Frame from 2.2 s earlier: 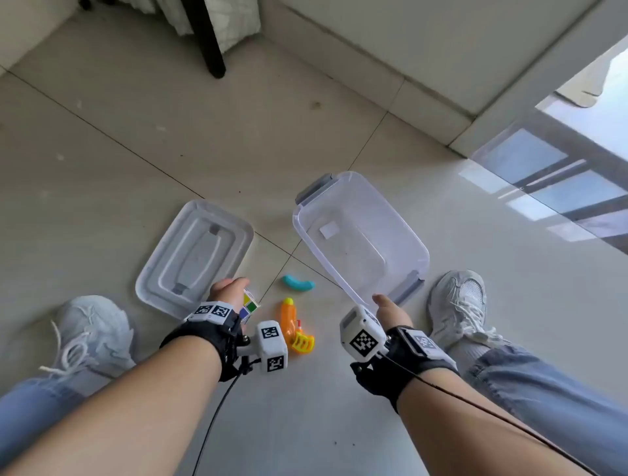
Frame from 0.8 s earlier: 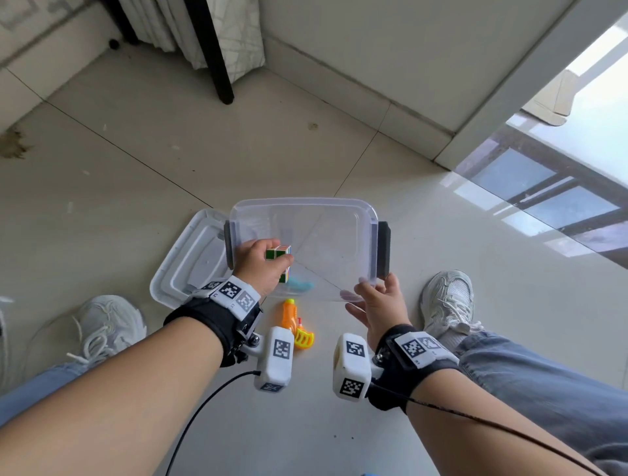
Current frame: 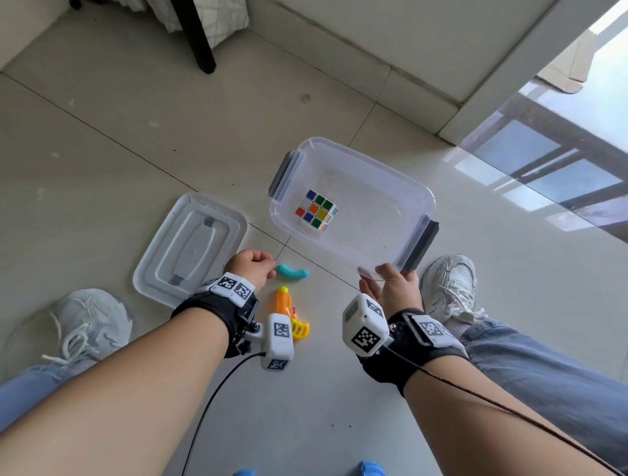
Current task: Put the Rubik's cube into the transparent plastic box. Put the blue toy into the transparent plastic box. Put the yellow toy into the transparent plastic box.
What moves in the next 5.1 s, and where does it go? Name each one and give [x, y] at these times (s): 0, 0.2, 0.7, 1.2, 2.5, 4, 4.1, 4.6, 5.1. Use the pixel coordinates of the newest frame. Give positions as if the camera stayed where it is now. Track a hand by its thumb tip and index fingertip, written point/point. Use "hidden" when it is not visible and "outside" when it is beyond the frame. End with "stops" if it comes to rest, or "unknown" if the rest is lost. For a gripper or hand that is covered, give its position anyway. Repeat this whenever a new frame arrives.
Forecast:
transparent plastic box: [352, 210] [347, 206] [352, 206] [355, 207] [342, 221] [326, 246] stops
curved blue toy: [291, 273] [291, 273] [291, 273] [296, 270] [307, 227] stops
yellow and orange toy water gun: [289, 313] [289, 313] [289, 313] [289, 313] [289, 313] [286, 282] [286, 275] [314, 266] [318, 264]
left hand: [272, 260]/[272, 260] [280, 265]/[272, 262] [293, 257]/[279, 271] [285, 260]/[287, 258] [278, 260]/[276, 264] [274, 260]/[265, 254] [275, 258]/[264, 252] [285, 253]/[278, 257] [222, 279]/[221, 280]
right hand: [373, 268]/[389, 262] [372, 265]/[390, 260] [377, 265]/[395, 261] [382, 262]/[396, 256] [376, 271]/[387, 263] [324, 302]/[317, 328] [323, 302]/[308, 330] [324, 269]/[329, 265] [330, 262]/[334, 271]

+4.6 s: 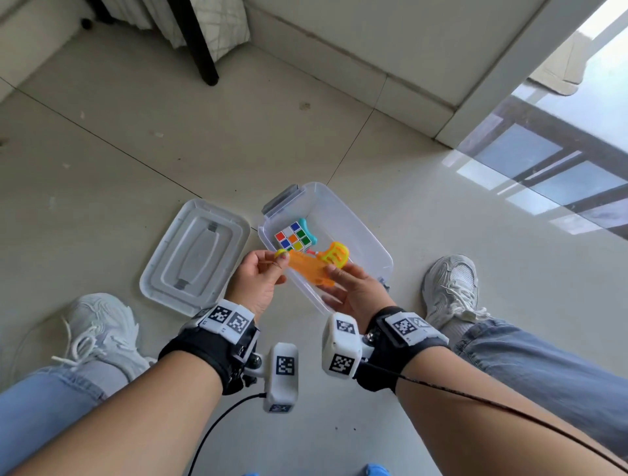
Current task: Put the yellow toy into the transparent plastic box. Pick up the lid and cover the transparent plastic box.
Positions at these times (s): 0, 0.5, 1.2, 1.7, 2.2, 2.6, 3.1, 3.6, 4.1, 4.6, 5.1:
transparent plastic box: [326, 245] [326, 245] [326, 245] [326, 245] [326, 245] [326, 245] [326, 245] [326, 245] [326, 245] [326, 245] [317, 258]
white box lid with grey handle: [195, 257] [195, 257] [196, 251] [194, 234] [205, 195] [261, 212] [290, 230] [318, 250] [327, 247] [326, 249] [317, 254]
yellow and orange toy water gun: [314, 265] [319, 264] [315, 260] [302, 272] [302, 272] [302, 272] hidden hidden hidden hidden hidden
left hand: [286, 253]/[280, 257] [226, 281]/[225, 283] [236, 278]/[230, 277] [209, 250]/[209, 253] [186, 194]/[191, 198] [240, 220]/[243, 224] [210, 190]/[205, 189] [258, 215]/[252, 202] [272, 217]/[268, 205] [271, 223]/[265, 212] [261, 241]/[253, 231]
right hand: [324, 269]/[329, 264] [331, 263]/[335, 272] [337, 254]/[342, 257] [330, 240]/[325, 244] [299, 257]/[296, 261] [317, 252]/[309, 256] [335, 273]/[346, 248] [353, 297]/[371, 281] [360, 295]/[383, 278] [362, 294]/[381, 275] [361, 290]/[376, 277]

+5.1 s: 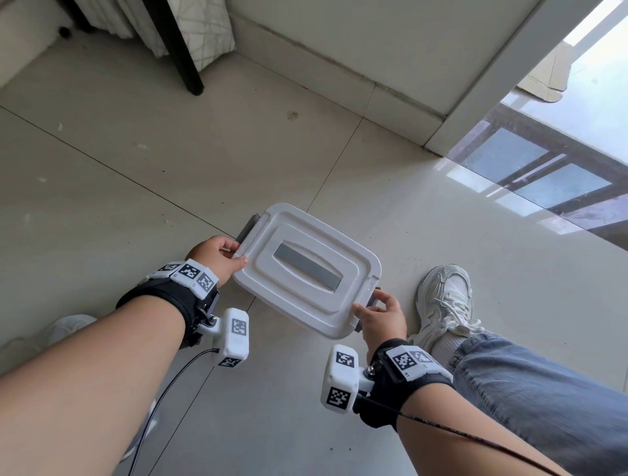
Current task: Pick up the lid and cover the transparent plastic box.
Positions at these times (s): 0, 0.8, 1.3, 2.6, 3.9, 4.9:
transparent plastic box: [307, 274] [299, 283] [299, 281] [300, 281] [294, 245] [294, 207]
white box lid with grey handle: [307, 269] [299, 279] [299, 278] [300, 277] [295, 240] [295, 201]
left hand: [248, 258]/[240, 246] [237, 286]/[224, 274] [246, 260]/[219, 240] [241, 263]/[235, 250] [232, 251]/[210, 227] [247, 220]/[233, 200]
right hand: [353, 304]/[368, 291] [351, 307]/[368, 317] [348, 294]/[357, 303] [354, 297]/[365, 305] [336, 291]/[343, 284] [321, 246]/[345, 247]

